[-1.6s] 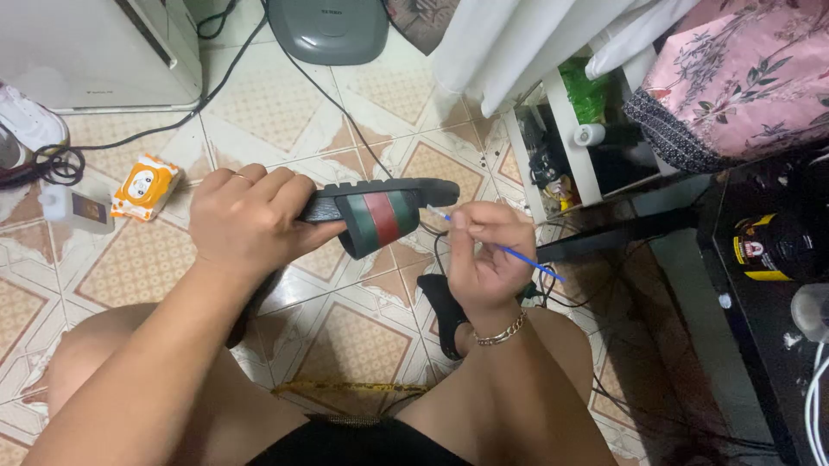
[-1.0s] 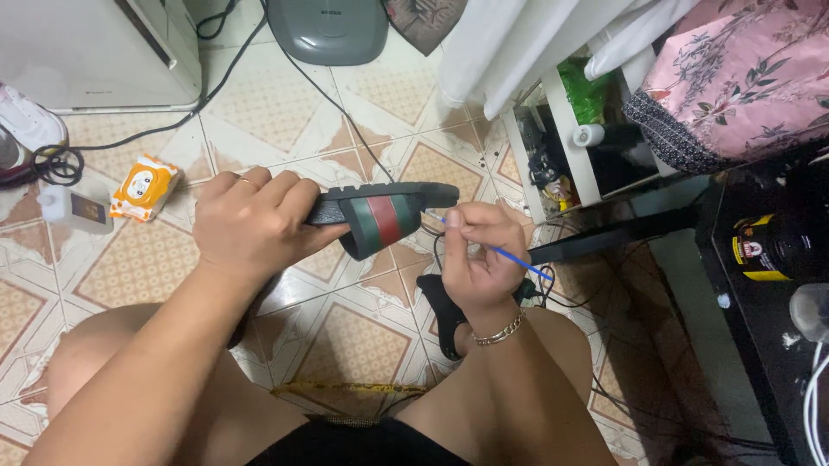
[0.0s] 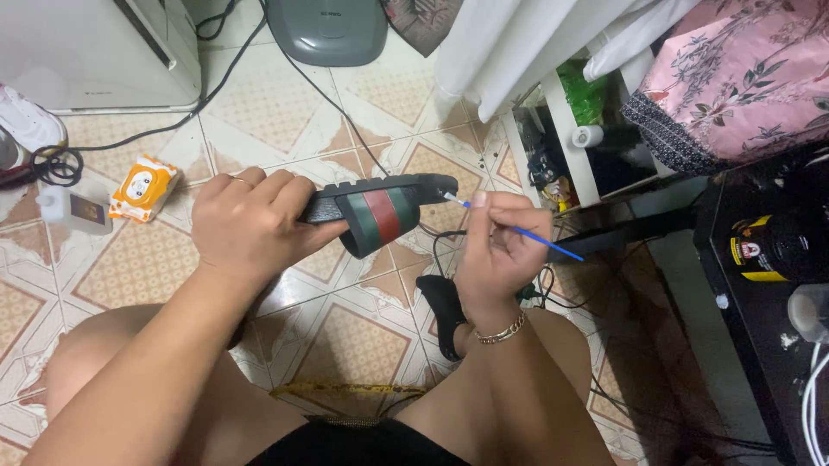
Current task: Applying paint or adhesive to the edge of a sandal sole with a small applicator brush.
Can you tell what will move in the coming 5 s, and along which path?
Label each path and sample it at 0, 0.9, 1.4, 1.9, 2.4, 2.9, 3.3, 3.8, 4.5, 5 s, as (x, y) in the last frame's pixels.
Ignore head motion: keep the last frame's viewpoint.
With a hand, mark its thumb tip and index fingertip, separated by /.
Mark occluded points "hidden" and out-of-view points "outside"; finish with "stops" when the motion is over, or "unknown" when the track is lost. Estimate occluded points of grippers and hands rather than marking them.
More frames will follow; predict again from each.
black slide sandal with green and red strap: (345, 206) (346, 209) (346, 209) (346, 207) (351, 207) (373, 246) (386, 261) (377, 239) (362, 213) (365, 213)
small blue-handled brush: (510, 225) (498, 222) (500, 223) (516, 215) (514, 221) outside outside (674, 300) (538, 224) (536, 221)
left hand: (338, 221)/(293, 209) (339, 222)/(298, 207) (339, 220)/(298, 209) (341, 220)/(299, 208) (342, 217)/(305, 206) (360, 244)/(323, 237) (374, 260)/(342, 251) (370, 248)/(333, 227) (359, 222)/(314, 218) (358, 223)/(317, 217)
right hand: (477, 201)/(499, 214) (466, 200)/(488, 208) (466, 205)/(490, 212) (486, 193)/(507, 204) (482, 199)/(504, 207) outside outside (673, 255)/(666, 286) (514, 199)/(536, 210) (511, 199)/(534, 208)

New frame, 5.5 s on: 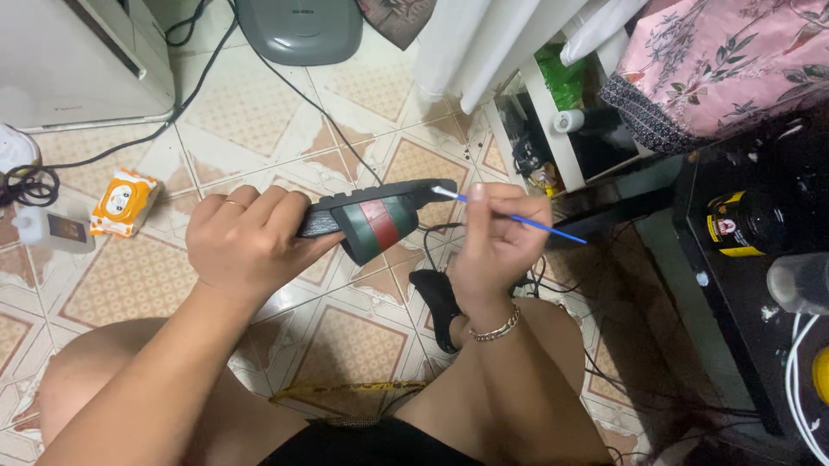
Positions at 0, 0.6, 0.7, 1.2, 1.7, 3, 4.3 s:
small blue-handled brush: (505, 214) (495, 217) (482, 218) (492, 220) (500, 214) (520, 196) (531, 191)
right hand: (478, 192)/(501, 202) (465, 194)/(488, 204) (448, 202)/(476, 208) (459, 197)/(483, 207) (471, 193)/(493, 201) (492, 173)/(517, 187) (509, 164)/(529, 179)

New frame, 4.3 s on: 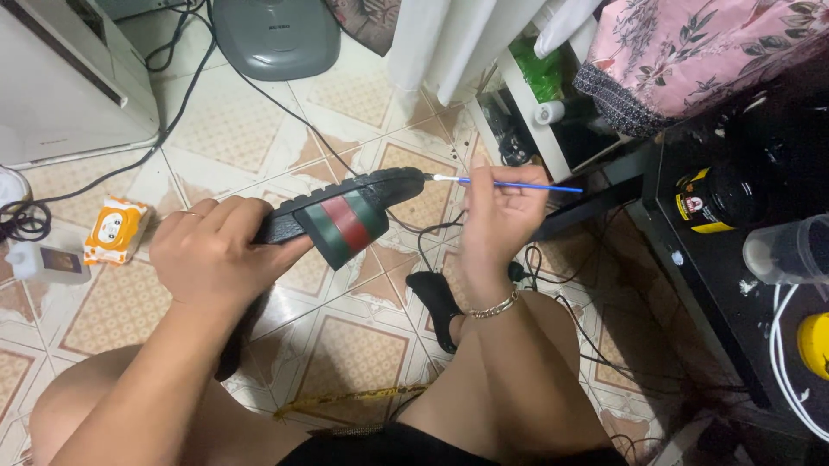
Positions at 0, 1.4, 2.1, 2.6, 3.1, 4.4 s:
black slide sandal with green and red strap: (304, 220) (301, 221) (304, 221) (303, 221) (301, 229) (355, 274)
small blue-handled brush: (503, 184) (493, 185) (495, 188) (482, 192) (596, 241) (588, 261)
left hand: (306, 227)/(255, 234) (314, 226)/(255, 230) (313, 229)/(259, 227) (314, 228)/(257, 233) (307, 231)/(267, 220) (336, 267)/(336, 268)
right hand: (478, 159)/(499, 172) (471, 162)/(492, 177) (467, 165)/(489, 178) (452, 171)/(479, 180) (567, 204)/(613, 217) (557, 224)/(591, 252)

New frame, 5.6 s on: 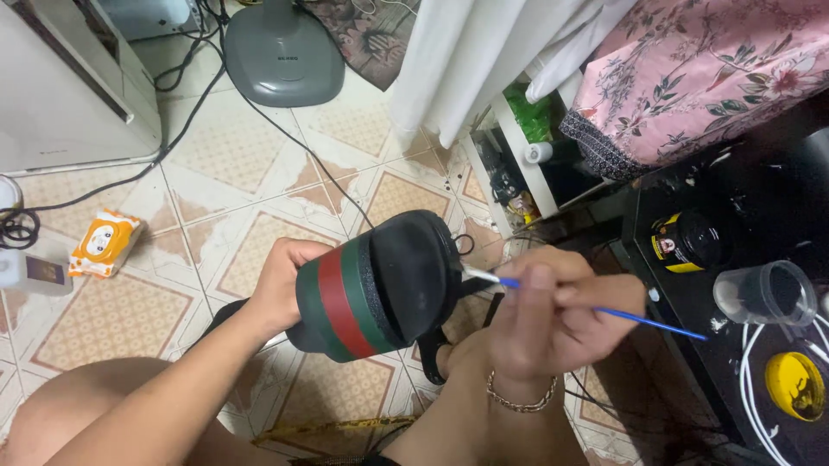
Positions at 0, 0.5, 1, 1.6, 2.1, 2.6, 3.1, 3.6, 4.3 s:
black slide sandal with green and red strap: (365, 294) (355, 283) (351, 275) (342, 262) (346, 257) (352, 258) (331, 229) (322, 231) (350, 234)
small blue-handled brush: (578, 302) (566, 300) (558, 313) (523, 298) (511, 279) (506, 256) (471, 259) outside (807, 303)
left hand: (346, 283)/(342, 288) (338, 282)/(335, 284) (337, 276)/(327, 281) (348, 243)/(356, 212) (340, 243)/(358, 245) (338, 239)/(362, 247) (312, 215)/(345, 243) (317, 233)/(333, 246) (338, 232)/(357, 258)
right hand: (539, 263)/(570, 285) (537, 267)/(568, 289) (522, 273)/(551, 294) (486, 269)/(517, 284) (481, 263)/(512, 271) (483, 235)/(513, 244) (446, 248)/(471, 252) outside (812, 308)/outside

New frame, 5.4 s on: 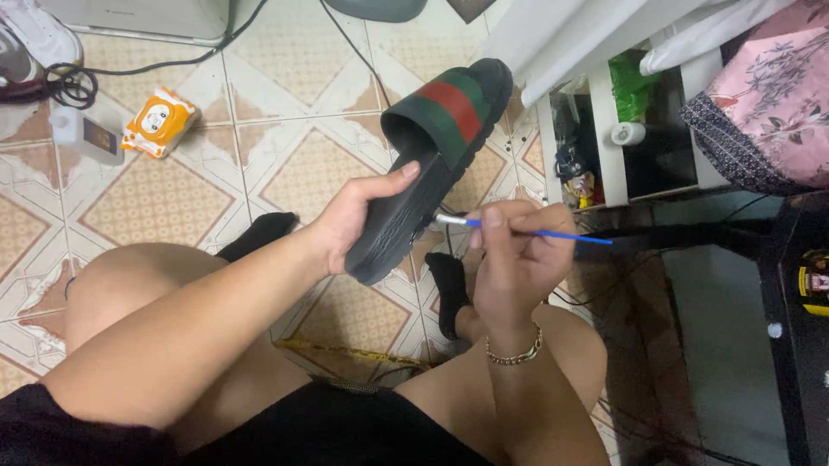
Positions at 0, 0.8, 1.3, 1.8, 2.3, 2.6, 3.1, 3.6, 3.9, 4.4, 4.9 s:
black slide sandal with green and red strap: (425, 175) (432, 178) (424, 174) (423, 170) (421, 170) (420, 171) (419, 170) (423, 173) (423, 173) (416, 165) (411, 163)
small blue-handled brush: (521, 230) (557, 210) (505, 242) (515, 231) (495, 252) (499, 248) (515, 237) (514, 234) (508, 243) (498, 249) (507, 239)
right hand: (488, 213)/(514, 224) (541, 190)/(562, 202) (477, 223)/(509, 230) (480, 217)/(509, 227) (467, 235)/(491, 241) (475, 229)/(501, 236) (487, 215)/(512, 229) (477, 224)/(507, 230) (469, 232)/(499, 238) (474, 231)/(502, 238) (468, 225)/(498, 231)

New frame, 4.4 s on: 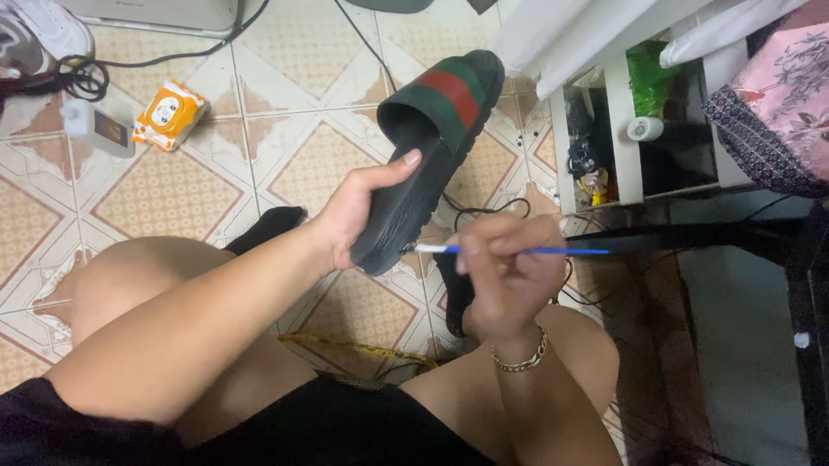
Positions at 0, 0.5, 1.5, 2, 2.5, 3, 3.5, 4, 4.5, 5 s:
black slide sandal with green and red strap: (425, 163) (420, 161) (415, 159) (415, 162) (422, 166) (429, 173) (431, 175) stops
small blue-handled brush: (506, 250) (516, 240) (517, 242) (497, 257) (533, 228) (518, 256) (519, 242) (514, 244) (522, 235) (500, 256)
left hand: (413, 151)/(427, 197) (411, 149)/(425, 193) (408, 148)/(424, 187) (410, 155)/(423, 185) (417, 159)/(427, 193) (420, 166)/(431, 203) (422, 168)/(433, 204) stops
right hand: (483, 230)/(511, 238) (477, 224)/(506, 231) (478, 224)/(508, 226) (454, 250)/(484, 228) (483, 213)/(513, 222) (480, 231)/(510, 236) (460, 238)/(489, 233) (480, 223)/(511, 224) (467, 226)/(498, 225) (459, 241)/(487, 240)

